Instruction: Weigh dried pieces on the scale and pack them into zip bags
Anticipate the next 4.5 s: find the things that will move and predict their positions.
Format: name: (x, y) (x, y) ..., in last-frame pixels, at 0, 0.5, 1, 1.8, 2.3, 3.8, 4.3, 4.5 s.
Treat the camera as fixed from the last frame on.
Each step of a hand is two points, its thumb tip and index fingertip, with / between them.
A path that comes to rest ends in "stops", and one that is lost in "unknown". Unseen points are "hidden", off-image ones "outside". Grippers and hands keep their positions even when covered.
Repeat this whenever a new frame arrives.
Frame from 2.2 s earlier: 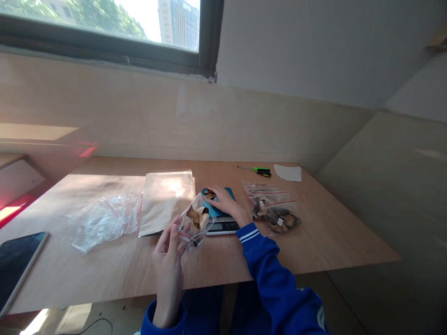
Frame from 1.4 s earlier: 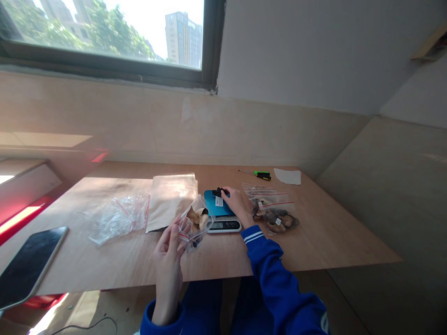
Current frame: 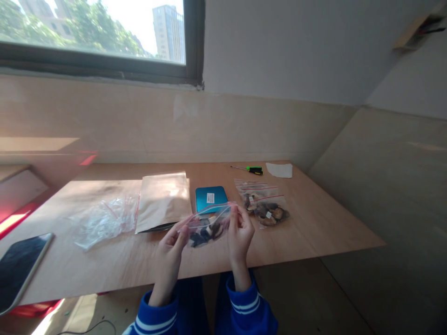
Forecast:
clear zip bag with red seal: (207, 227) (201, 238) (201, 240) (200, 234) (189, 253) (184, 245) (190, 244) (190, 245)
small bunch of dark dried pieces: (207, 232) (201, 242) (202, 245) (198, 237) (192, 255) (186, 248) (192, 248) (191, 249)
left hand: (187, 227)/(190, 217) (172, 224)/(175, 225) (172, 227)/(178, 228) (173, 226)/(173, 229) (183, 235)/(185, 234) (173, 229)/(172, 233) stops
right hand: (234, 207)/(228, 205) (231, 217)/(222, 220) (235, 212)/(228, 213) (234, 214)/(231, 212) (192, 228)/(189, 238) (191, 229)/(189, 235) (209, 226)/(205, 235) (210, 230)/(204, 233)

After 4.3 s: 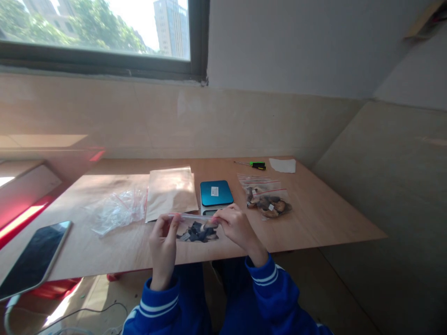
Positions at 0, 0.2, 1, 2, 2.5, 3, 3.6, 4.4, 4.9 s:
clear zip bag with red seal: (198, 229) (198, 229) (268, 217) (274, 210) stops
small bunch of dark dried pieces: (199, 233) (199, 233) (271, 221) (274, 213) (274, 213) hidden hidden hidden hidden
left hand: (179, 216)/(179, 222) (179, 216)/(179, 221) (192, 216)/(194, 210) (157, 196)/(157, 190) (166, 207)/(168, 200) (161, 203)/(162, 196) (158, 196)/(158, 191) (165, 203)/(164, 198) (166, 216)/(165, 208)
right hand: (214, 216)/(210, 224) (215, 219)/(209, 222) (284, 196)/(278, 197) (172, 213)/(167, 210) unknown

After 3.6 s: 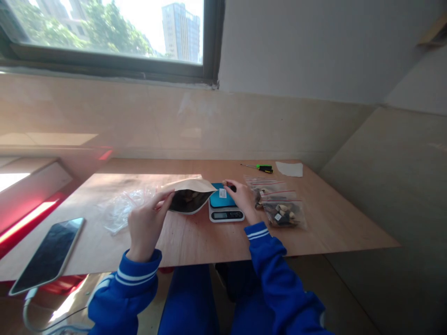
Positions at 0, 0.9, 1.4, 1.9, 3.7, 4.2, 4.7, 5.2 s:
kraft paper pouch: (186, 194) (186, 190) (184, 197) (184, 197) (177, 198) stops
pale dried piece: hidden hidden hidden hidden hidden (188, 215) (221, 185) (221, 186)
left hand: (170, 196)/(170, 191) (177, 204)/(176, 198) (179, 216)/(178, 208) (172, 210)/(171, 204) (173, 214)/(172, 208) (167, 207)/(164, 202) (164, 206)/(160, 201) (162, 205)/(159, 200)
right hand: (224, 186)/(223, 181) (193, 209)/(183, 212) (171, 202)/(166, 195) unknown

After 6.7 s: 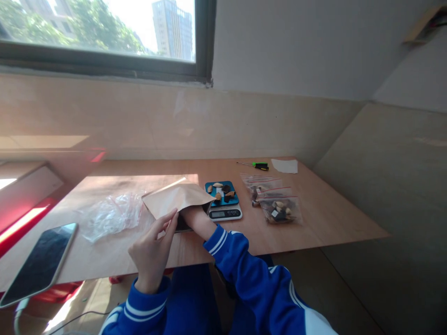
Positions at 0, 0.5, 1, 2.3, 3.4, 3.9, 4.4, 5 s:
clear zip bag with red seal: hidden hidden hidden hidden hidden hidden (112, 214) (117, 203)
kraft paper pouch: (176, 200) (177, 197) (174, 195) (175, 198) (174, 191) stops
tan dried pieces: hidden (187, 211) (225, 180) (228, 187) stops
left hand: (174, 217)/(171, 211) (165, 210)/(162, 205) (157, 203)/(153, 200) (158, 207)/(155, 203) (164, 214)/(162, 209) (135, 213)/(139, 204) (124, 211)/(125, 208) (119, 204)/(113, 197)
right hand: (173, 203)/(167, 200) (191, 213)/(186, 212) (237, 185)/(232, 181) (233, 178)/(227, 177) (180, 244)/(167, 239) (209, 247)/(197, 245) (212, 245)/(201, 242) (198, 245)/(184, 240)

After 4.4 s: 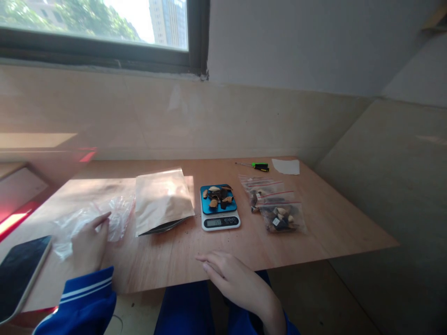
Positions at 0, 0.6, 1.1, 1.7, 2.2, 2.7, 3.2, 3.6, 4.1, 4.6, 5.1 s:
clear zip bag with red seal: (94, 223) (92, 217) (200, 215) (188, 230) (195, 213) (199, 211) (205, 211) (198, 217) (193, 219) stops
bunch of brown dried pieces: (222, 197) (222, 197) (222, 197) (222, 197) (219, 199) (225, 196) (214, 197) (195, 224) stops
bunch of tan and dark dried pieces: (213, 203) (213, 203) (213, 203) (213, 203) (213, 203) (213, 203) (213, 203) (213, 203) (213, 198) (217, 197) (206, 195)
left hand: (109, 219)/(111, 216) (95, 219)/(87, 210) (199, 253)/(207, 235) (165, 226)/(163, 223) (180, 219)/(175, 211) (191, 215)/(186, 212) (200, 217)/(194, 213) (185, 217)/(182, 222) (181, 218)/(177, 223) (179, 218)/(177, 224) (184, 216)/(180, 221)
right hand: (205, 264)/(192, 260) (187, 268)/(171, 261) (214, 235)/(202, 220) (218, 222)/(207, 221) (222, 206)/(215, 193) (225, 197)/(221, 191) (216, 202)/(213, 201) (212, 181)/(205, 178) (206, 207)/(200, 197) (213, 199)/(210, 197) (204, 193)/(198, 189)

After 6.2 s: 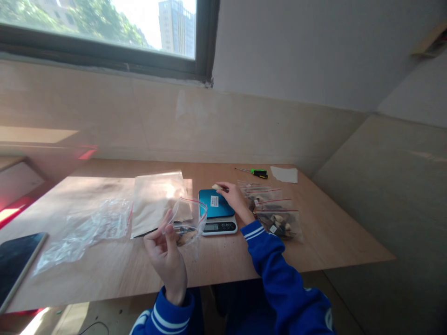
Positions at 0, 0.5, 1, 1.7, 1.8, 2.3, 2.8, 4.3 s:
clear zip bag with red seal: (186, 226) (186, 227) (197, 233) (188, 250) (186, 250) (198, 254) (202, 258) (196, 263)
bunch of brown dried pieces: (185, 235) (186, 235) (196, 240) (181, 254) (180, 255) (196, 259) (198, 261) (198, 267)
left hand: (170, 226)/(168, 230) (171, 225)/(168, 228) (174, 245)/(192, 230) (153, 238)/(162, 243) (151, 239)/(158, 245) (165, 239)/(175, 243) (169, 238)/(168, 247) (185, 252)/(188, 251)
right hand: (216, 189)/(214, 184) (197, 208)/(190, 190) (203, 244)/(213, 211) (204, 262)/(202, 247) (208, 263)/(203, 257) (229, 233)/(218, 233) (234, 230)/(226, 233) (195, 245)/(194, 254)

